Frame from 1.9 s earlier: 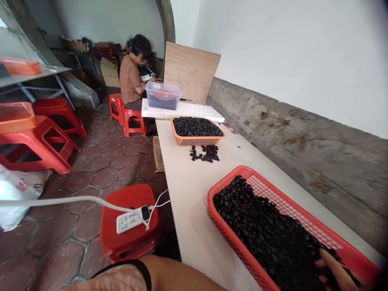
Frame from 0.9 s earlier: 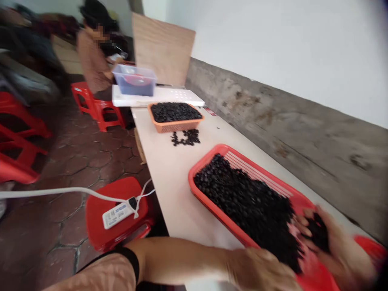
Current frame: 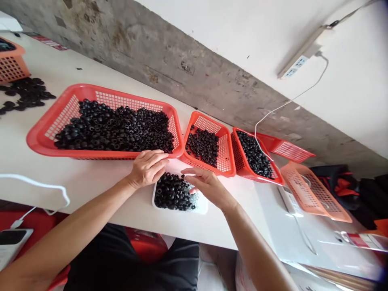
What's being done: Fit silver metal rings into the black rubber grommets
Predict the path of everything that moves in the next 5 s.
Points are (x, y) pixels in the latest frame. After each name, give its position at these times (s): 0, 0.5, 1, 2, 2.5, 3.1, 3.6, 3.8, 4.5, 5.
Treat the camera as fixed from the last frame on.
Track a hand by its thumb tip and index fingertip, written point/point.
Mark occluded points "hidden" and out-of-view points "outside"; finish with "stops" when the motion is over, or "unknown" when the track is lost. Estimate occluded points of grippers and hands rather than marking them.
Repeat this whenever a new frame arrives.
left hand: (164, 164)/(169, 163) (178, 173)/(181, 174) (197, 188)/(191, 188) (201, 173)/(200, 174) (201, 174)/(196, 173) (200, 178)/(196, 176) (196, 184)/(195, 188) (195, 180)/(195, 186) (203, 173)/(198, 177) (201, 173)/(194, 179)
right hand: (185, 178)/(180, 174) (212, 178)/(202, 169) (220, 159)/(207, 159) (196, 178)/(202, 160) (206, 174)/(203, 170) (202, 178)/(199, 176) (214, 168)/(208, 171) (217, 168)/(210, 172) (204, 179)/(202, 174) (202, 176)/(196, 176)

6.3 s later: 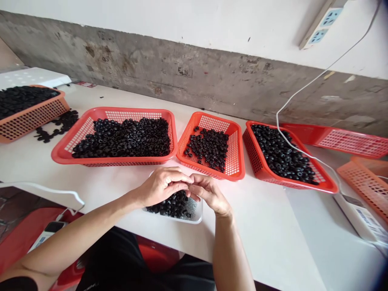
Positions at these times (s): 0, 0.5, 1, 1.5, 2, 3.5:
small silver metal ring: (190, 179) (193, 181) (182, 178) (186, 173) (185, 174) (188, 169)
left hand: (189, 187)/(192, 185) (184, 177)/(179, 188) (181, 173)/(175, 185) (164, 180)/(166, 184) (170, 175)/(171, 179) (184, 170)/(187, 160)
right hand: (189, 187)/(188, 192) (193, 180)/(194, 185) (185, 178)/(182, 178) (187, 175)/(185, 175) (185, 175)/(183, 176) (191, 171)/(189, 170)

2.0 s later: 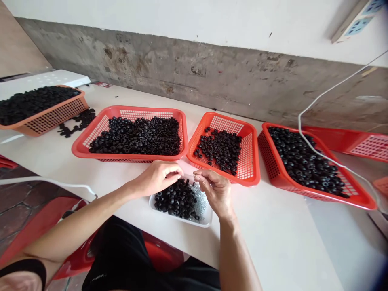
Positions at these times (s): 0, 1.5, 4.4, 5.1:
left hand: (180, 175)/(181, 179) (194, 170)/(198, 160) (182, 166)/(189, 167) (190, 170)/(193, 170)
right hand: (195, 175)/(193, 176) (201, 171)/(199, 171) (195, 170)/(199, 158) (194, 173)/(189, 167)

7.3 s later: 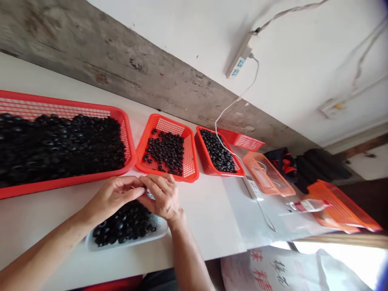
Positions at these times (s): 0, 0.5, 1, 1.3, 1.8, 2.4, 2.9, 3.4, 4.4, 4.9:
black rubber grommet: hidden (145, 189) (145, 188) (144, 186) (147, 187) (144, 191) (157, 188) hidden hidden hidden
black rubber grommet: hidden hidden hidden hidden hidden hidden hidden hidden (144, 188) (135, 180)
left hand: (146, 189)/(149, 190) (145, 191)/(148, 193) (146, 190)/(148, 191) (145, 187)/(148, 187) (146, 190)/(149, 192) (146, 193)/(143, 202) (131, 173)/(137, 182) (114, 166)/(129, 171) (145, 191)/(148, 187) (141, 183)/(137, 179)
right hand: (137, 194)/(138, 180) (136, 199)/(136, 179) (149, 186)/(139, 185) (147, 188)/(136, 179) (140, 190)/(140, 179) (137, 194)/(137, 185) (150, 187)/(146, 183) (158, 169)/(156, 169) (146, 186)/(151, 197) (159, 200)/(157, 204)

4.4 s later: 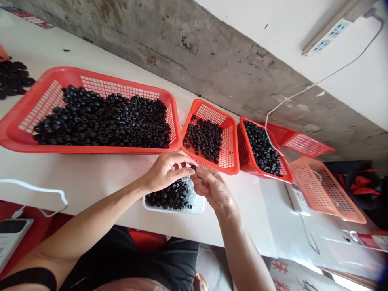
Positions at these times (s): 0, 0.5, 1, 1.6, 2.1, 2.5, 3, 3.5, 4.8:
black rubber grommet: (193, 168) (186, 159) hidden hidden (192, 171) (192, 169) (193, 170) (193, 172) (191, 164)
left hand: (196, 171)/(196, 168) (192, 164)/(187, 159) (193, 165)/(190, 164) (194, 168)/(193, 167) (192, 173)/(198, 172) (192, 168)/(194, 169) (196, 173)/(191, 179) (195, 171)/(193, 175) (192, 166)/(193, 159)
right hand: (197, 167)/(198, 178) (198, 182)/(195, 186) (196, 189)/(192, 193) (196, 182)/(191, 182) (195, 172)/(193, 158) (195, 170)/(202, 157) (203, 174)/(199, 169) (198, 171)/(195, 172) (200, 171)/(196, 162)

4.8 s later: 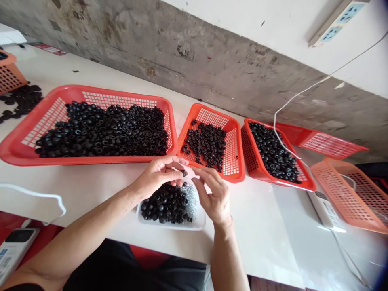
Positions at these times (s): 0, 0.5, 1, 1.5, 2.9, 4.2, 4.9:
left hand: (186, 175)/(187, 168) (187, 175)/(185, 174) (183, 172)/(183, 173) (185, 175)/(187, 176) (187, 177)/(186, 180) (185, 179)/(187, 178) (188, 180)/(189, 168)
right hand: (195, 180)/(190, 170) (193, 188)/(184, 188) (192, 178)/(191, 175) (188, 175)/(186, 172) (190, 178)/(186, 174) (188, 181)/(184, 177) (189, 178)/(186, 174)

